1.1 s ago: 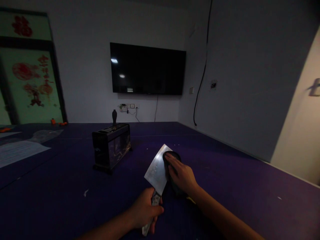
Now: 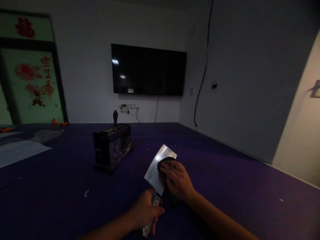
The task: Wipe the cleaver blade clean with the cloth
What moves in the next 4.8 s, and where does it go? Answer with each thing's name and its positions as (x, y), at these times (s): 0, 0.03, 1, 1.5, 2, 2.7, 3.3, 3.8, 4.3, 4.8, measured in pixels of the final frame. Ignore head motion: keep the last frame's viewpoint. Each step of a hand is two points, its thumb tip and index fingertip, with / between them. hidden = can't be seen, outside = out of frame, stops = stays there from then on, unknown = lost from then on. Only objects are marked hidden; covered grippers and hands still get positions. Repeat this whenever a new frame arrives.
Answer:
dark cloth: (171, 173) (171, 173) (178, 171) (174, 172) (176, 172) (177, 171) (172, 173) (169, 178) (165, 183) (164, 185)
right hand: (168, 178)/(160, 170) (169, 177)/(160, 170) (178, 164)/(169, 155) (173, 168)/(164, 162) (175, 167)/(166, 161) (176, 167)/(168, 158) (172, 172)/(162, 164) (166, 176)/(156, 171) (162, 183)/(152, 177) (159, 189)/(150, 182)

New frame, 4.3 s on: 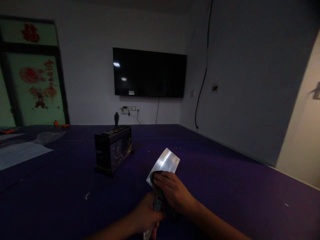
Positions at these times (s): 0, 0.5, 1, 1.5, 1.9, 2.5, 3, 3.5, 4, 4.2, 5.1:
left hand: (162, 218)/(163, 206) (165, 216)/(168, 210) (164, 218)/(165, 208) (165, 216)/(166, 207) (167, 216)/(167, 206) (166, 217)/(169, 207) (167, 217)/(170, 210) (163, 218)/(166, 207) (165, 216)/(168, 208) (164, 217)/(168, 214) (162, 218)/(166, 210)
right hand: (163, 188)/(153, 182) (159, 194)/(150, 187) (165, 183)/(155, 178) (161, 191)/(151, 183) (161, 190)/(151, 184) (161, 189)/(151, 182) (160, 192)/(150, 184) (165, 185)/(153, 178) (158, 194)/(148, 187) (159, 191)/(149, 185) (164, 183)/(155, 179)

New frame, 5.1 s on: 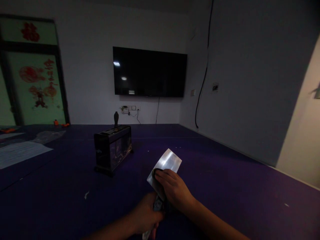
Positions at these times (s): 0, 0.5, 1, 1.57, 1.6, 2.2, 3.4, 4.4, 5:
dark cloth: (166, 185) (172, 180) (171, 181) (171, 182) (171, 181) (171, 181) (173, 178) (170, 182) (178, 174)
right hand: (164, 183)/(154, 178) (169, 175)/(159, 170) (167, 177)/(158, 172) (167, 177)/(158, 173) (168, 176)/(158, 172) (167, 176)/(158, 172) (171, 173)/(161, 168) (166, 177)/(157, 174) (178, 168)/(168, 162)

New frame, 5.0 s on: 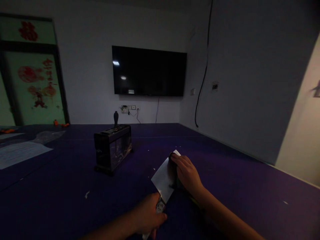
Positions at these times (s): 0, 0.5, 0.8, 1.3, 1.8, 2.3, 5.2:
right hand: (179, 165)/(170, 159) (173, 170)/(163, 166) (175, 167)/(165, 163) (182, 162)/(173, 156) (180, 164)/(171, 157) (177, 165)/(167, 161) (182, 164)/(172, 157)

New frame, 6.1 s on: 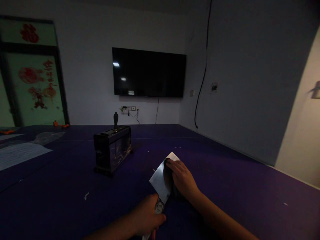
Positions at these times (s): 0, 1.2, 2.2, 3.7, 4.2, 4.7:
dark cloth: (175, 176) (179, 174) (181, 173) (182, 173) (177, 175) (171, 181)
right hand: (176, 171)/(165, 165) (179, 169)/(170, 161) (182, 165)/(173, 158) (182, 166)/(174, 157) (176, 170)/(166, 164) (169, 177)/(158, 172)

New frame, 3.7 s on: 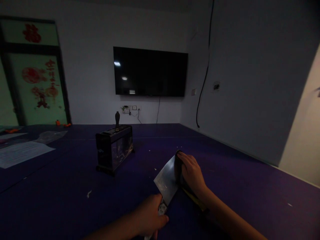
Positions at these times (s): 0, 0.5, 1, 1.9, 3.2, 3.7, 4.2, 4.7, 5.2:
steel cleaver: (167, 187) (166, 185) (166, 183) (161, 180) (156, 177) stops
dark cloth: (184, 171) (179, 174) (173, 180) (170, 188) (171, 187) (170, 186) (172, 182) (170, 187) (171, 181)
left hand: (167, 221)/(167, 212) (165, 219)/(167, 210) (165, 216)/(170, 206) (174, 208)/(172, 211) (168, 198)/(164, 193) (170, 200)/(164, 194) (168, 200)/(162, 193) (171, 199)/(166, 200) (169, 201)/(164, 193)
right hand: (184, 165)/(176, 156) (178, 168)/(168, 163) (171, 175)/(160, 171) (163, 192)/(154, 190) (165, 187)/(157, 187) (166, 187)/(155, 183) (170, 179)/(159, 175) (162, 191)/(153, 185) (170, 178)/(159, 172)

